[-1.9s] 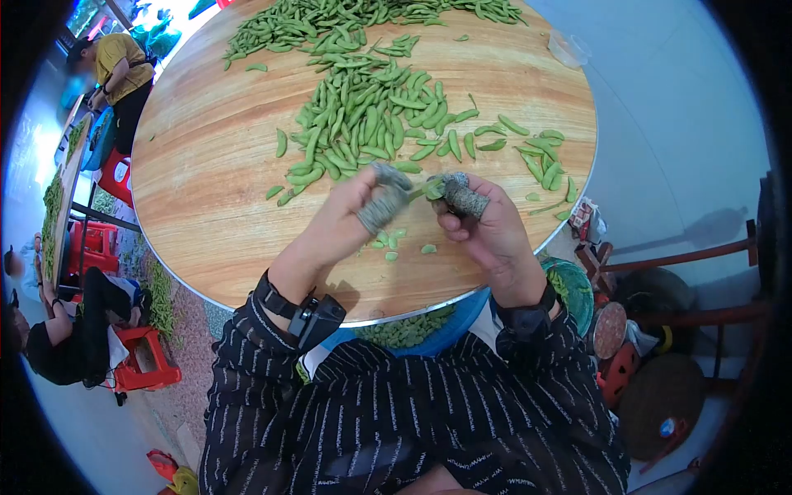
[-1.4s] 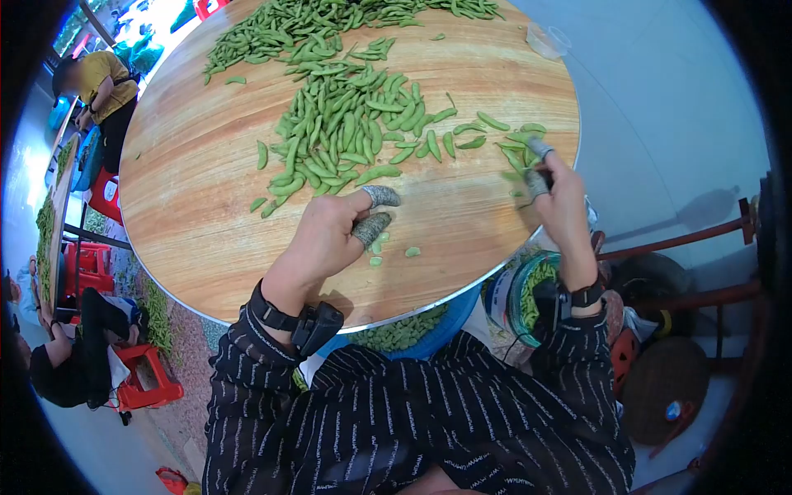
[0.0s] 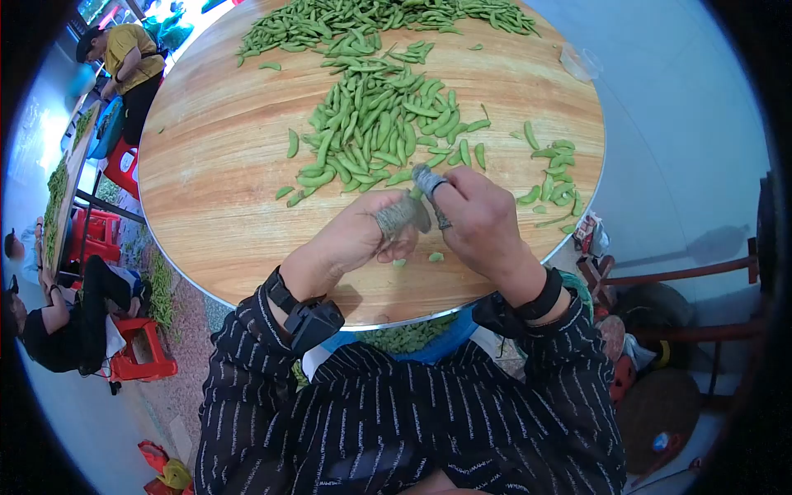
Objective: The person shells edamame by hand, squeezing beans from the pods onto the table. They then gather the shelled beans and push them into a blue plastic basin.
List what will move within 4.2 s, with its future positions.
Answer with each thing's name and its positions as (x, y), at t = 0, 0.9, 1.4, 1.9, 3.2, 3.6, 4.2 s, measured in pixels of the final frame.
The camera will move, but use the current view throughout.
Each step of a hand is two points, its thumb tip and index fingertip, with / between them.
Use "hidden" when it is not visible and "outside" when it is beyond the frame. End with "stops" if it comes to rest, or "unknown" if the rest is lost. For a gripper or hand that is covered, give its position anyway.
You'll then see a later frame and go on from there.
green edamame pod: (416, 193) (436, 205) (434, 210) (446, 211) (430, 223) (521, 203) hidden
left hand: (411, 203)/(420, 223) (403, 235)/(408, 219) (397, 238)/(403, 223) (419, 240)/(423, 225) (420, 224)/(417, 232) (398, 252)/(417, 241) (388, 273)/(395, 258)
right hand: (443, 199)/(436, 189) (447, 231)/(439, 230) (437, 233)/(431, 229) (445, 235)/(436, 226) (428, 242)/(425, 234) (530, 208)/(525, 197) (494, 164)/(492, 164)

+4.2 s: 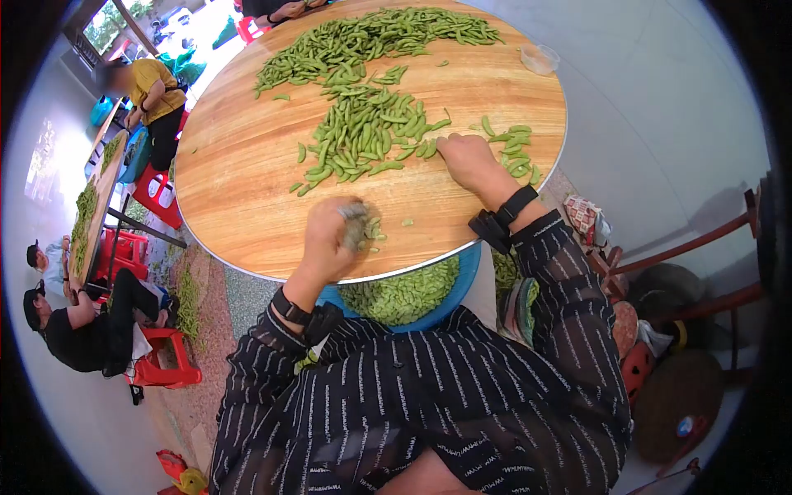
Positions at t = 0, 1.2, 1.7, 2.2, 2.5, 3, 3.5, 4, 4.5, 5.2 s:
green edamame pod: (441, 146) (441, 146) (391, 197) (384, 188) (387, 191) (386, 192) (386, 198) (383, 202) (455, 166) (460, 158)
green edamame pod: (431, 148) (431, 148) (431, 148) (431, 148) (431, 148) (431, 148) (431, 148) (431, 148) (431, 148) (400, 177)
left hand: (361, 222)/(363, 210) (366, 193)/(372, 190) (361, 187)/(363, 178) (374, 202)/(372, 201) (375, 205)/(380, 206) (377, 209)/(383, 210) (380, 218)/(375, 202) (375, 214)/(372, 207) (370, 235)/(374, 222) (379, 198)/(382, 183)
right hand: (448, 149)/(448, 150) (456, 152)/(450, 147) (400, 188)/(394, 182) (401, 183)/(395, 174) (394, 199)/(383, 194) (392, 201)/(383, 197) (391, 213)/(385, 207) (397, 218)/(391, 210) (470, 167)/(463, 159) (408, 174)/(400, 169)

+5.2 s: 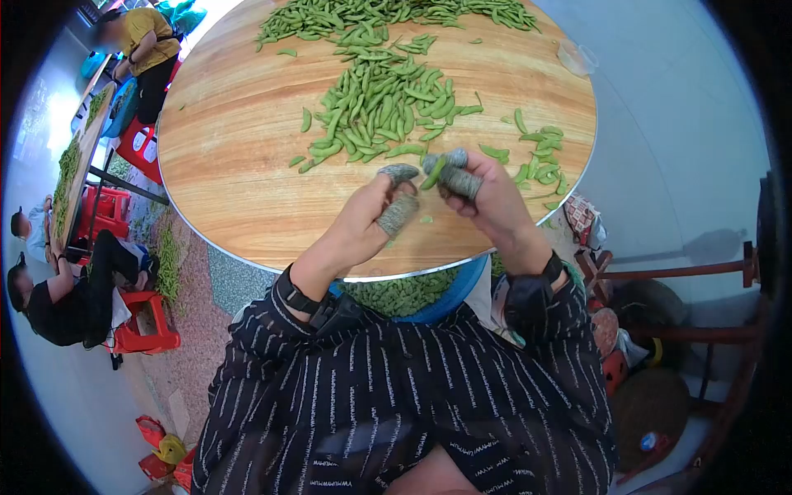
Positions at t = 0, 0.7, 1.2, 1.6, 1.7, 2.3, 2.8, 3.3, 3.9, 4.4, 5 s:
green edamame pod: (433, 173) (412, 198) (411, 205) (408, 198) (407, 196) (401, 192) (468, 171) (508, 139) stops
green edamame pod: (448, 136) (448, 136) (448, 136) (448, 136) (448, 136) (448, 136) (448, 136) (442, 161) (432, 199) (436, 198) (433, 204)
left hand: (408, 198)/(410, 177) (402, 217)/(406, 216) (403, 237)/(398, 212) (394, 202)/(400, 214) (387, 193)/(399, 212) (399, 184)/(403, 201) (396, 216)/(398, 211) (432, 163)/(427, 156) (422, 212)/(420, 203) (414, 225)/(415, 202) (409, 230)/(411, 212)
right hand: (446, 174)/(437, 167) (430, 209)/(419, 207) (431, 209)/(421, 200) (416, 212)/(410, 206) (415, 209)/(409, 204) (418, 203)/(409, 195) (480, 176)/(478, 164) (484, 188)/(480, 176) (447, 196)/(437, 181) (443, 221)/(437, 212) (434, 222)/(429, 216)

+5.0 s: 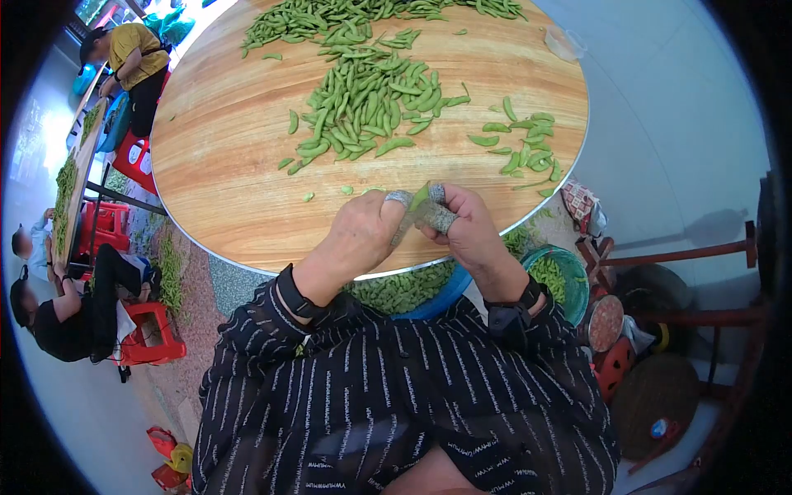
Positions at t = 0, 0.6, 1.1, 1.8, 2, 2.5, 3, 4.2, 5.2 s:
green edamame pod: (420, 197) (410, 194) (406, 193) (398, 196) (385, 199) (439, 170) (463, 142) stops
green edamame pod: (395, 145) (395, 145) (395, 145) (395, 145) (395, 145) (395, 145) (399, 141) (403, 178) (410, 187)
left hand: (398, 224)/(399, 206) (397, 220)/(394, 204) (399, 220)/(390, 200) (395, 221)/(387, 205) (378, 202)/(383, 203) (365, 220)/(358, 209) (381, 162)/(378, 148) (393, 193)/(397, 220) (401, 221)/(395, 215)
right hand: (423, 215)/(417, 209) (411, 214)/(404, 202) (410, 214)/(406, 208) (400, 218)/(398, 211) (404, 219)/(402, 209) (451, 181)/(447, 169) (452, 189)/(450, 175) (440, 188)/(435, 170) (421, 209)/(413, 200)

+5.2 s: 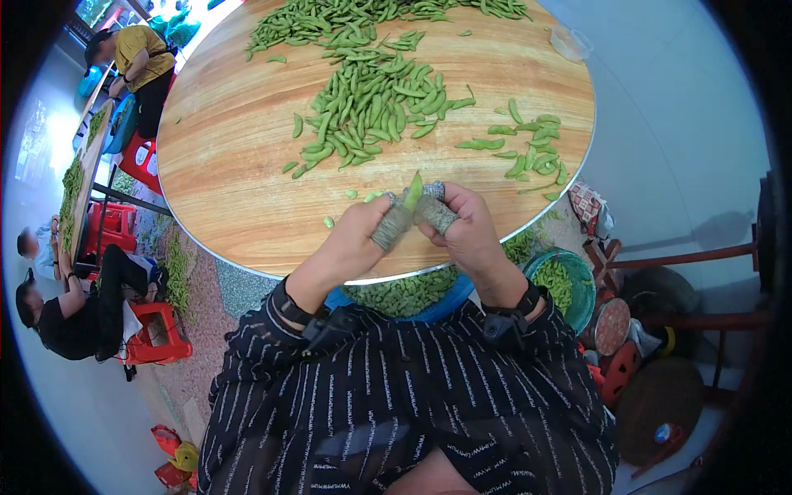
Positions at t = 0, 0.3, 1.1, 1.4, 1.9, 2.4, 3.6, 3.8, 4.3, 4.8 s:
green edamame pod: (413, 192) (408, 196) (393, 201) (380, 208) (385, 200) (382, 204) (468, 174) (473, 169) stops
left hand: (404, 226)/(398, 221) (406, 229)/(392, 214) (391, 197)/(390, 201) (379, 194)/(388, 196) (380, 224)/(381, 213) (373, 218)/(384, 196) (322, 155)/(317, 148) (327, 155)/(319, 151) (315, 159)/(310, 154) (342, 185)/(331, 155)
right hand: (424, 214)/(416, 205) (420, 221)/(410, 210) (407, 218)/(401, 210) (406, 215)/(402, 204) (400, 215)/(395, 207) (408, 205)/(400, 195) (487, 176)/(484, 160) (449, 191)/(443, 178) (415, 168)/(409, 162) (398, 188)/(383, 169)

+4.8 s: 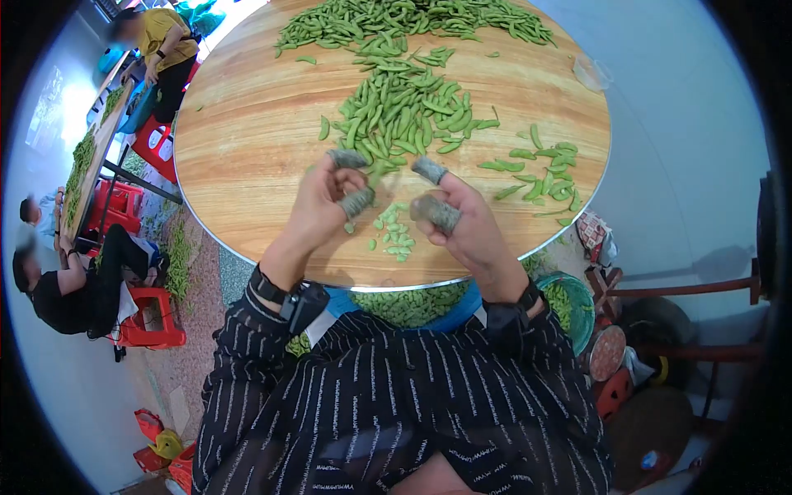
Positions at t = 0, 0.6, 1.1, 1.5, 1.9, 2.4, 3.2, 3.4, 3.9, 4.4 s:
green edamame pod: (374, 177) (399, 196) (417, 208) (414, 209) (414, 209) (410, 209) (409, 210) (408, 206) (504, 192) (504, 192)
green edamame pod: (327, 178) (327, 178) (327, 178) (327, 178) (327, 178) (327, 178) (327, 178) (327, 178) (327, 178) (356, 190)
left hand: (371, 193)/(362, 162) (397, 229)/(398, 210) (393, 245)/(395, 223) (396, 249)/(396, 216) (395, 214)/(401, 213) (419, 210)/(413, 209) (406, 212)/(410, 205) (412, 218)/(413, 208) (383, 233)/(383, 214) (347, 200)/(351, 200)
right hand: (427, 202)/(413, 181) (426, 214)/(418, 210) (429, 233)/(418, 223) (421, 224)/(416, 218) (422, 226)/(417, 215) (424, 232)/(414, 221) (421, 223)/(418, 218) (422, 227)/(417, 221) (529, 194)/(530, 175) (421, 226)/(408, 207)

